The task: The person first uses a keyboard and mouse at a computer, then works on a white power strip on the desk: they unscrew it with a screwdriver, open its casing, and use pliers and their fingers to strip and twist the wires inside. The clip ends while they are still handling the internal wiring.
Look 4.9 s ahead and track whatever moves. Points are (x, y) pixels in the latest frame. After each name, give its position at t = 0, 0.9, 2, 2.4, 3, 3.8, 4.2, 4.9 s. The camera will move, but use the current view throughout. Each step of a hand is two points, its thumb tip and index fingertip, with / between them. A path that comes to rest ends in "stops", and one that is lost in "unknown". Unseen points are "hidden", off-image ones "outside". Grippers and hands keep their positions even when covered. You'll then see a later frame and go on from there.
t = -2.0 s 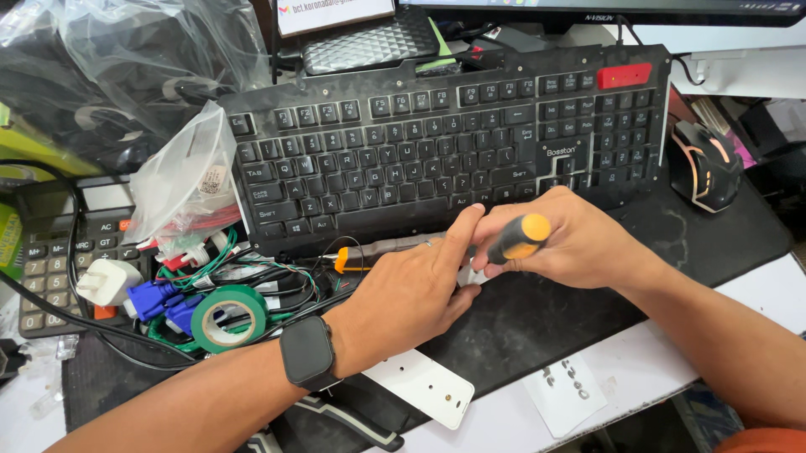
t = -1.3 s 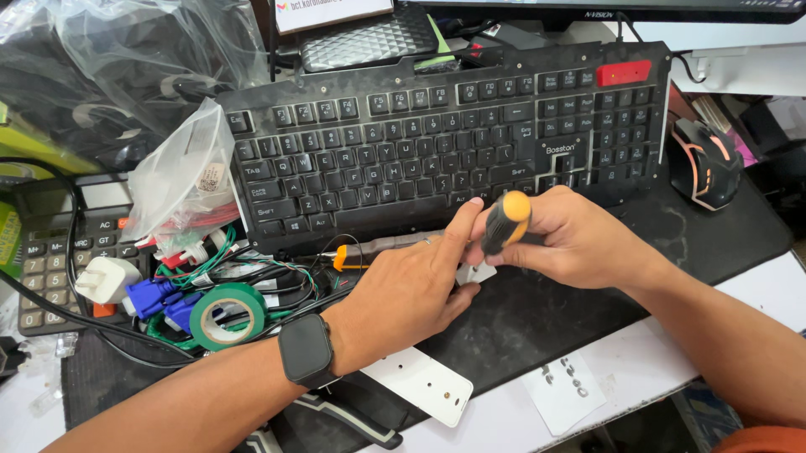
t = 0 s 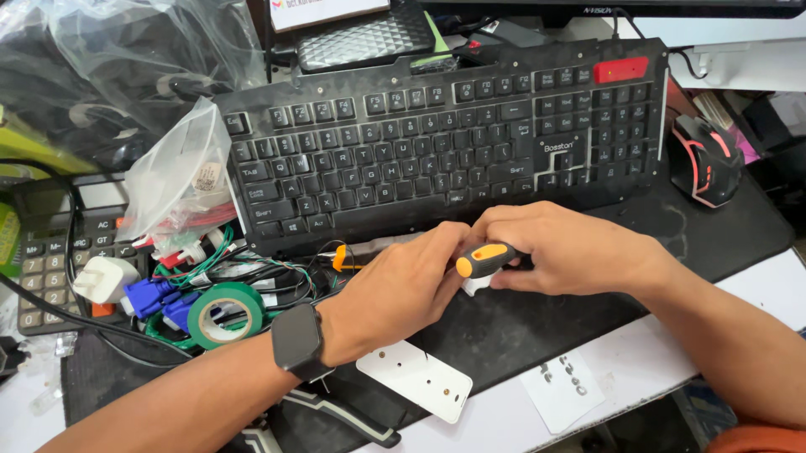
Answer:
black and orange screwdriver: (494, 258) (494, 274) (504, 277) (529, 224) (555, 196) (539, 207) (528, 220) (538, 200)
white plug base half: (476, 284) hidden hidden (492, 271) (485, 268) (492, 273) (491, 274) (485, 275)
white plug cover half: hidden hidden hidden (503, 241) (501, 239) (506, 254) (504, 260) (502, 244)
left hand: (466, 272)/(464, 245) (466, 291)/(469, 258) (473, 305)/(470, 284) (477, 305)/(478, 276) (485, 291)/(473, 249) (469, 286)/(491, 258) (452, 289)/(491, 267) (471, 268)/(479, 246)
right hand: (493, 288)/(480, 259) (502, 294)/(496, 271) (510, 292)/(497, 273) (511, 258)/(503, 246) (510, 257)/(562, 240) (509, 264)/(510, 251) (506, 276)/(500, 258) (509, 252)/(537, 242)

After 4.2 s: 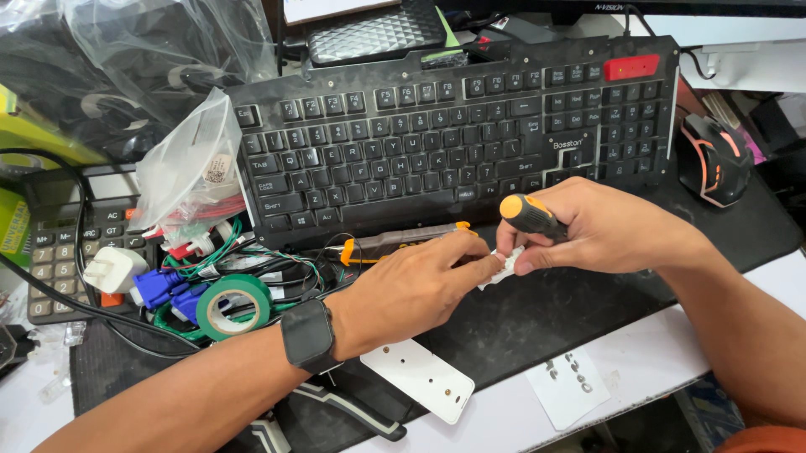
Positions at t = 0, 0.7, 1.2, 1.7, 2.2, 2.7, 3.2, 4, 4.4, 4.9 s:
black and orange screwdriver: (536, 218) (547, 198) (538, 196) (534, 214) (550, 188) (561, 176) (575, 177) stops
white plug cover half: (513, 257) (510, 241) (499, 237) (526, 244) (502, 234) stops
brass plug pin: hidden (500, 255) (492, 255) (486, 253) (469, 250) (470, 252) (471, 254) (473, 249) (482, 249) (483, 253)
left hand: (459, 285)/(499, 264) (480, 265)/(488, 242) (482, 268)/(479, 254) (477, 268)/(476, 254) (484, 264)/(485, 250) (484, 265)/(492, 248) (485, 265)/(488, 255) (476, 258)/(490, 242) (471, 256)/(489, 241) (478, 259)/(490, 244)
right hand: (513, 273)/(508, 256) (517, 249)/(544, 240) (513, 246)/(549, 236) (523, 239)/(540, 221) (520, 218)/(536, 219) (564, 210)/(539, 180) (571, 208)/(550, 165) (531, 222)/(538, 150) (531, 227)/(542, 157) (533, 220)/(547, 161)

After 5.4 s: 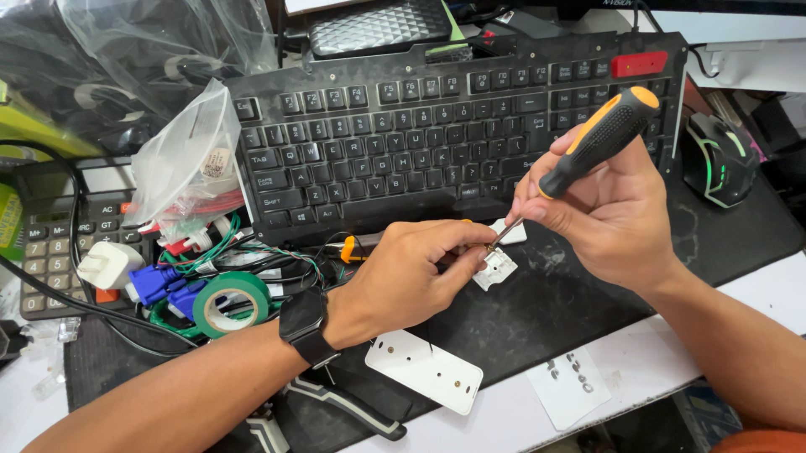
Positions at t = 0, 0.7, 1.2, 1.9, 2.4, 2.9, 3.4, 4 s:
black and orange screwdriver: (579, 160) (568, 147) (564, 142) (592, 129) (575, 138) (579, 138) stops
brass plug pin: (487, 249) (488, 247) (487, 248) (492, 264) (497, 275) stops
left hand: (482, 254)/(495, 235) (476, 247)/(490, 227) (477, 247)/(490, 232) (479, 263)/(491, 250) (466, 287)/(490, 266) (455, 286)/(465, 277) (464, 293)/(479, 276) (451, 291)/(453, 283)
right hand: (534, 210)/(560, 155) (541, 201)/(536, 143) (534, 205)/(528, 137) (551, 176)/(550, 129) (536, 184)/(535, 141) (540, 183)/(538, 142) stops

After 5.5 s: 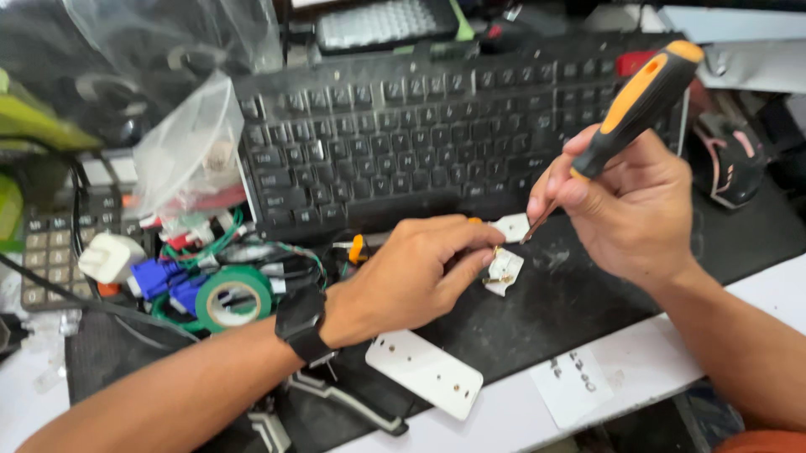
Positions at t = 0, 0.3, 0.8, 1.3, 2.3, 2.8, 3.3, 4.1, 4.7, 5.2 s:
black and orange screwdriver: (613, 135) (597, 133) (585, 159) (592, 170) hidden (580, 166) (580, 164) (560, 147) (540, 134) (544, 124)
left hand: (488, 256)/(498, 240) (490, 261)/(502, 218) (483, 266)/(493, 209) (486, 260)/(458, 238) (480, 257)/(456, 258) (485, 251)/(450, 256) (487, 254)/(445, 261) (484, 246)/(453, 244) (480, 247)/(453, 238) (484, 262)/(478, 236)
right hand: (567, 192)/(572, 157) (561, 198)/(563, 163) (529, 227)/(532, 187) (531, 225)/(529, 200) (563, 209)/(575, 141) (577, 186)/(561, 130) (587, 185)/(574, 126) (541, 206)/(519, 146) (533, 211)/(518, 153) (553, 194)/(536, 148)

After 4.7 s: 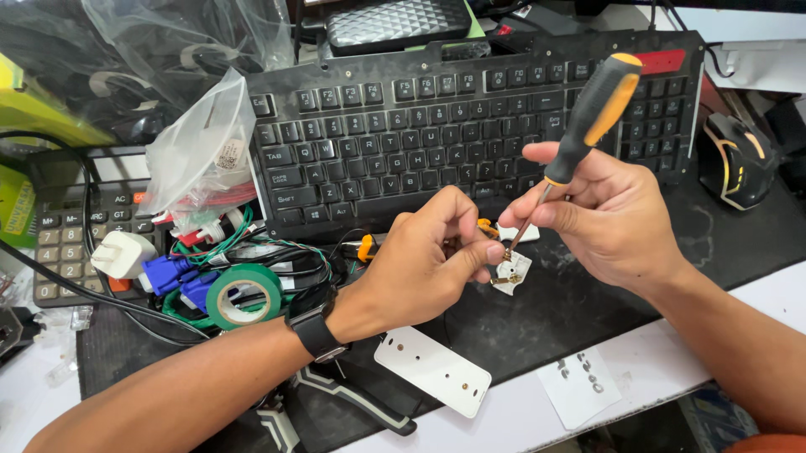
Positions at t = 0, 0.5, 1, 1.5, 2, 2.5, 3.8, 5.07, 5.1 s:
black and orange screwdriver: (578, 138) (593, 131) (586, 246) (526, 284) stops
brass plug pin: (506, 254) (497, 259) (487, 263) (478, 267) stops
white power strip: (432, 371) (432, 371) (432, 371) (432, 371) (432, 371) (432, 371) (352, 323) (374, 313) (374, 313)
black and grey pliers: (314, 400) (314, 400) (314, 400) (314, 400) (314, 400) (314, 400) hidden (480, 299) (479, 275)
black power cord: hidden hidden hidden (209, 421) (206, 434) (164, 432) outside (187, 432) (185, 433)
left hand: (493, 247)/(466, 238) (497, 262)/(491, 237) (506, 279)/(515, 261) (410, 248)/(422, 236) (377, 284)/(367, 269) (269, 228)/(307, 173) (198, 186)/(195, 171) (326, 311)/(313, 320) (322, 327)/(312, 329)
right hand: (547, 212)/(532, 153) (568, 195)/(551, 149) (618, 247)/(591, 234) (552, 254)/(543, 232) (469, 268)/(451, 228) (455, 268)/(457, 257) (363, 348)/(337, 307) (490, 264)/(483, 261) (494, 241)/(492, 244)

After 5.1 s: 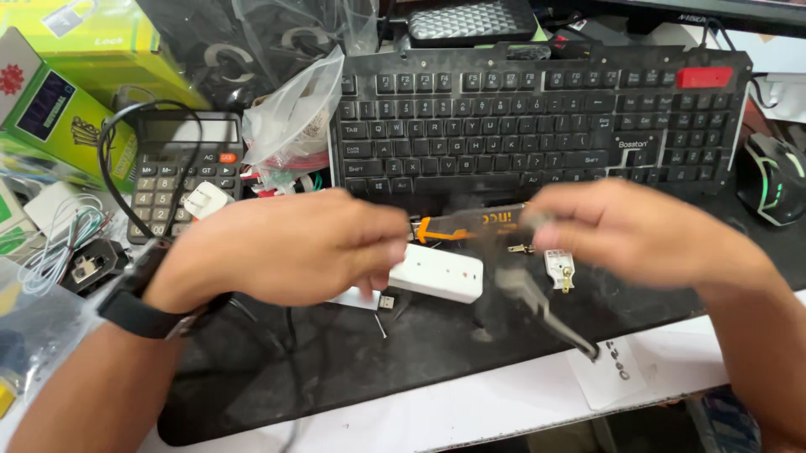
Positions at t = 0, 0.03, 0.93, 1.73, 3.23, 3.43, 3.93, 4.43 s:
black and grey pliers: (519, 279) (520, 259) (613, 144) (559, 155) (543, 185) (531, 196) (565, 181) (552, 201)
black power cord: (290, 333) (288, 335) (338, 313) (337, 316) (339, 315) (347, 306) (344, 313) (345, 314)
left hand: (408, 251)/(390, 263) (403, 264)/(388, 271) (505, 143)/(512, 122) (498, 139)/(491, 125) (449, 82)/(456, 104) (452, 73)/(449, 72) (498, 163)/(527, 121) (504, 164)/(491, 142)
right hand: (540, 237)/(532, 238) (545, 219)/(540, 225) (656, 176)/(586, 137) (569, 197)/(561, 159) (565, 222)/(552, 189) (556, 232)/(537, 198) (579, 218)/(567, 208) (571, 242)/(546, 233)

